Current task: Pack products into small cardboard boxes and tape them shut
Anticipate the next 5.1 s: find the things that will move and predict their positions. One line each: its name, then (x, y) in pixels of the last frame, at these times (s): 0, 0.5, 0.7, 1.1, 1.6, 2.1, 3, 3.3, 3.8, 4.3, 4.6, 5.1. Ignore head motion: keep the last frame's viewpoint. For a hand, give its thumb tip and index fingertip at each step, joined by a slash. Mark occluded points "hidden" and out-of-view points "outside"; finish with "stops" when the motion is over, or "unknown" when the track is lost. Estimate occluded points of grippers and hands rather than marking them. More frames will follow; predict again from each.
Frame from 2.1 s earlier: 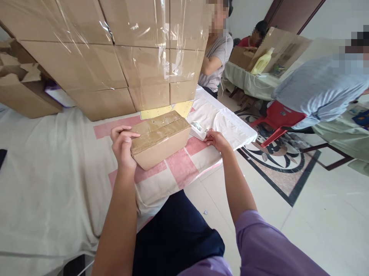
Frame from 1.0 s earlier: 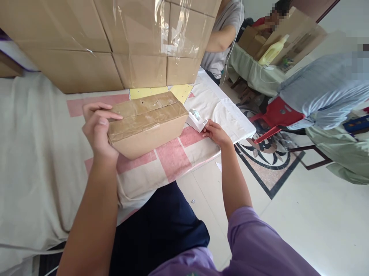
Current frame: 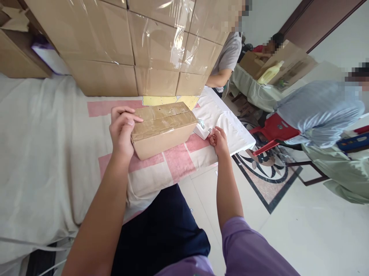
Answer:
small taped cardboard box: (163, 129) (163, 129) (163, 129) (163, 128) (163, 129) (164, 128) (162, 128) (162, 127) (161, 128) (158, 135) (155, 133) (147, 136)
left hand: (133, 121)/(143, 123) (132, 121)/(142, 123) (132, 121)/(143, 123) (132, 122)/(143, 122) (132, 124)/(141, 121) (134, 123)/(143, 122) (134, 122)/(140, 122) (135, 127)/(139, 119) (134, 126)/(129, 109) (130, 121)/(128, 110) (121, 120)/(128, 110) (132, 122)/(134, 122)
right hand: (214, 128)/(215, 129) (212, 131)/(215, 128) (212, 130)/(215, 128) (210, 130)/(214, 130) (210, 132)/(213, 131) (210, 133)/(212, 131) (206, 130)/(224, 117) (215, 125)/(235, 116) (203, 106)/(205, 91) (134, 118)/(117, 116) (134, 114)/(120, 114) (135, 119)/(120, 122)

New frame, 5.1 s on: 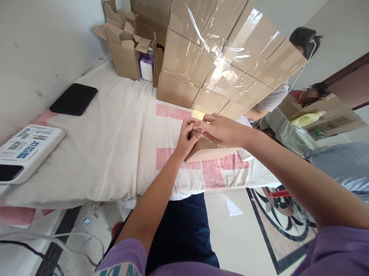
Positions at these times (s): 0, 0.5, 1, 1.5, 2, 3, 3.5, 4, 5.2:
small taped cardboard box: (209, 148) (210, 149) (209, 149) (209, 149) (210, 146) (211, 146) (207, 147) (212, 149) (231, 146)
left hand: (200, 133)/(200, 134) (198, 136)/(200, 130) (197, 132)/(199, 128) (193, 131)/(198, 128) (193, 132)/(200, 126) (200, 134)/(201, 134) (203, 136)/(202, 140) (200, 139)/(202, 137) (239, 166)/(232, 153)
right hand: (206, 133)/(195, 132) (205, 137)/(193, 133) (204, 136)/(198, 136) (201, 136)/(194, 135) (201, 134)/(194, 128) (204, 139)/(209, 135) (201, 142)/(204, 140) (204, 142)/(204, 138) (241, 159)/(243, 152)

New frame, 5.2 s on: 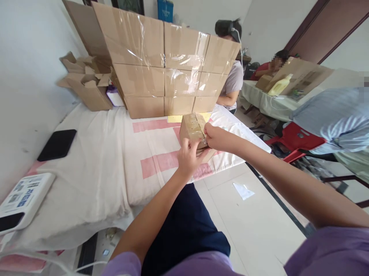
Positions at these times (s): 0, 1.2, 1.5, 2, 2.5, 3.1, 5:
small taped cardboard box: (196, 134) (205, 142) (205, 142) (206, 142) (207, 139) (208, 140) (198, 148)
left hand: (209, 149)/(200, 140) (205, 152)/(203, 145) (205, 152)/(202, 145) (204, 152)/(201, 146) (205, 150)/(204, 143) (205, 151)/(206, 147) (179, 126)/(178, 132)
right hand: (206, 142)/(206, 136) (206, 147)/(205, 145) (208, 146)/(204, 142) (208, 146)/(206, 138) (214, 137)/(213, 143) (215, 145)/(206, 140) (214, 155)/(221, 135)

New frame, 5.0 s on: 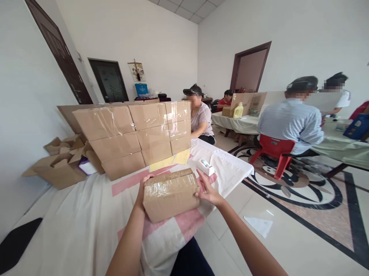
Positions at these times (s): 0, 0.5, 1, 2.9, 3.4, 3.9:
small taped cardboard box: (171, 194) (183, 188) (218, 151) (174, 144) hidden hidden
open small cardboard box: (61, 171) (61, 171) (61, 171) (61, 171) (58, 170) (27, 185)
purple tissue pack: (87, 166) (87, 166) (87, 166) (87, 166) (90, 161) (69, 172)
left hand: (153, 176)/(154, 181) (151, 178)/(154, 183) (164, 182)/(163, 187) (86, 178)/(71, 180) (77, 174)/(38, 179) (47, 199)/outside
right hand: (194, 195)/(197, 170) (206, 203)/(207, 175) (222, 158)/(238, 154) (88, 179)/(84, 176) (83, 171)/(84, 170) (71, 181)/(66, 173)

